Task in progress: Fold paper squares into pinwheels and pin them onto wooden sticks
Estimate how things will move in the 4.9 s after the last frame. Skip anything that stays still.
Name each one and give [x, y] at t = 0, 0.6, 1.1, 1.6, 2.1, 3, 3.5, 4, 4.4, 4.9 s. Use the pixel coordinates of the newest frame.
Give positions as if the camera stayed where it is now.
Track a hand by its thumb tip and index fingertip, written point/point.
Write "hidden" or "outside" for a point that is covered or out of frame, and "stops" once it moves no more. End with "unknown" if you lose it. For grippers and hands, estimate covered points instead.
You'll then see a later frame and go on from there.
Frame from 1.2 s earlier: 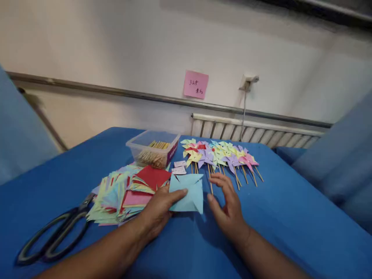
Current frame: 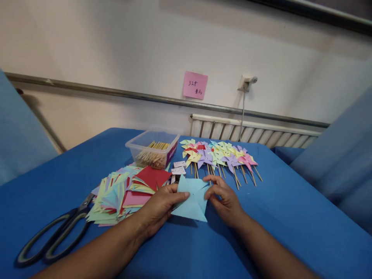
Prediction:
light blue paper pinwheel: [191, 198] [188, 186] [193, 184] [191, 182] [191, 188] [190, 190] [193, 192] [199, 207] [201, 197] [203, 192]
left hand: [192, 194]/[193, 194] [187, 185]/[191, 182] [187, 184]/[193, 185] [187, 185]/[190, 182] [194, 193]/[196, 198] [197, 197]/[196, 196] [194, 194]/[194, 194] [199, 210]/[201, 205] [196, 197]/[200, 193] [198, 199]/[200, 199]
right hand: [211, 195]/[205, 200] [203, 212]/[192, 196] [207, 200]/[199, 191] [203, 199]/[197, 197] [200, 199]/[201, 203] [200, 201]/[201, 205] [203, 194]/[203, 191] [197, 207]/[197, 203] [201, 195]/[197, 192] [205, 190]/[202, 187]

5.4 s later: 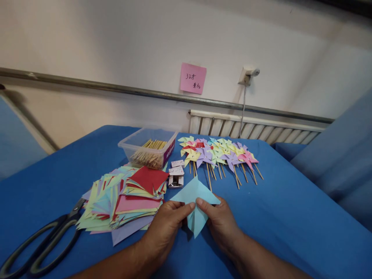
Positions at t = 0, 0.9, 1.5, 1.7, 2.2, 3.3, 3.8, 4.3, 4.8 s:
light blue paper pinwheel: [196, 203] [187, 197] [188, 199] [190, 200] stops
left hand: [196, 201]/[195, 213] [188, 195]/[190, 201] [196, 203]/[193, 204] [196, 203]/[196, 205] [195, 202]/[194, 210] stops
right hand: [199, 200]/[195, 198] [200, 216]/[192, 207] [200, 207]/[200, 212] [201, 206]/[203, 210] [198, 207]/[198, 212] [195, 207]/[200, 213] [195, 207]/[201, 213] [195, 206]/[200, 213] [203, 200]/[203, 191]

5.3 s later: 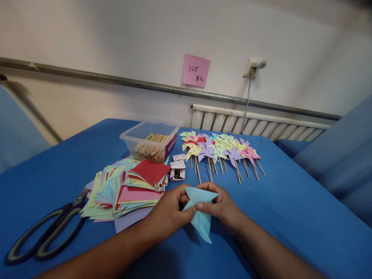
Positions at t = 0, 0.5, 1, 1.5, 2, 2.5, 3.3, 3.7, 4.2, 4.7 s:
light blue paper pinwheel: [199, 208] [198, 205] [201, 192] [194, 192] [190, 191] [193, 194] [193, 195] [200, 210] [198, 214] [199, 194]
left hand: [204, 209]/[202, 199] [198, 204]/[197, 192] [200, 194]/[202, 190] [193, 188]/[196, 184] [191, 188]/[195, 183] [197, 194]/[199, 188] [198, 195]/[199, 196] [202, 205]/[196, 200] [201, 215]/[195, 204] [198, 196]/[199, 192]
right hand: [196, 206]/[197, 191] [195, 202]/[197, 193] [202, 188]/[205, 183] [205, 193]/[209, 175] [195, 210]/[193, 210] [202, 199]/[203, 204] [201, 199]/[201, 199] [205, 195]/[201, 184] [197, 215]/[195, 197] [201, 190]/[204, 182]

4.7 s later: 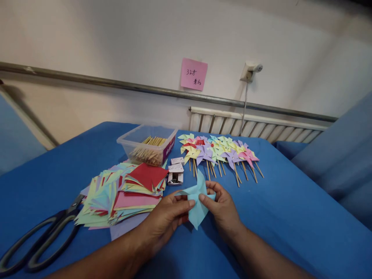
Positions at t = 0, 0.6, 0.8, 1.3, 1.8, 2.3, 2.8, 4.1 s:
light blue paper pinwheel: [197, 199] [193, 200] [189, 196] [188, 195] [190, 198] stops
left hand: [196, 201]/[197, 197] [195, 199]/[197, 201] [188, 192]/[191, 192] [188, 193]/[190, 193] [194, 201]/[193, 200] [195, 201]/[191, 205] [195, 202]/[191, 205] [194, 198]/[191, 205]
right hand: [199, 194]/[202, 186] [198, 197]/[201, 189] [203, 199]/[204, 184] [195, 210]/[193, 211] [196, 206]/[197, 210] [196, 205]/[199, 210] [196, 206]/[200, 211] [197, 203]/[200, 208]

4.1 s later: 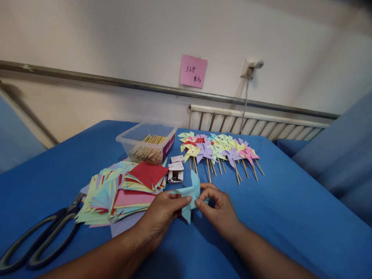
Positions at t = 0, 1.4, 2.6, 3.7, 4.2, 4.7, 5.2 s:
light blue paper pinwheel: [191, 196] [195, 206] [195, 205] [195, 205] [195, 204] [195, 208] [199, 226]
left hand: [194, 196]/[191, 203] [198, 209]/[195, 209] [196, 206]/[192, 204] [197, 207]/[192, 205] [197, 207]/[193, 204] [195, 210]/[193, 206] [200, 230]/[201, 222]
right hand: [197, 201]/[200, 206] [193, 204]/[196, 194] [200, 193]/[195, 192] [194, 202]/[196, 192] [194, 203]/[196, 192] [193, 203]/[196, 194] [206, 184]/[200, 189]

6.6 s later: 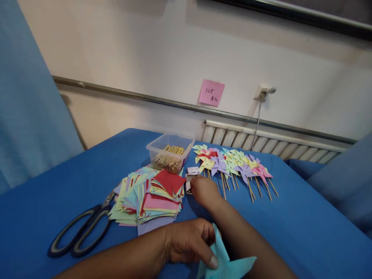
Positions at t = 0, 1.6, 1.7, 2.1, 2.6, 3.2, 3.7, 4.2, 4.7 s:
light blue paper pinwheel: [224, 264] [215, 208] [215, 208] [216, 208] [217, 210] [217, 210] [216, 208] [217, 209] [213, 205]
left hand: [218, 276]/[223, 260] [215, 207]/[215, 204] [215, 206]/[215, 203] [215, 207]/[216, 204] [216, 208]/[217, 206] [218, 208]/[217, 206] [217, 207]/[217, 205] [218, 210]/[213, 206] [213, 205]/[209, 203]
right hand: [195, 188]/[193, 188] [227, 215]/[225, 213] [228, 213]/[224, 212] [221, 217]/[218, 216] [223, 213]/[221, 218] [225, 217]/[222, 220] [222, 221]/[217, 222] [226, 219]/[223, 221] [228, 219]/[226, 221]

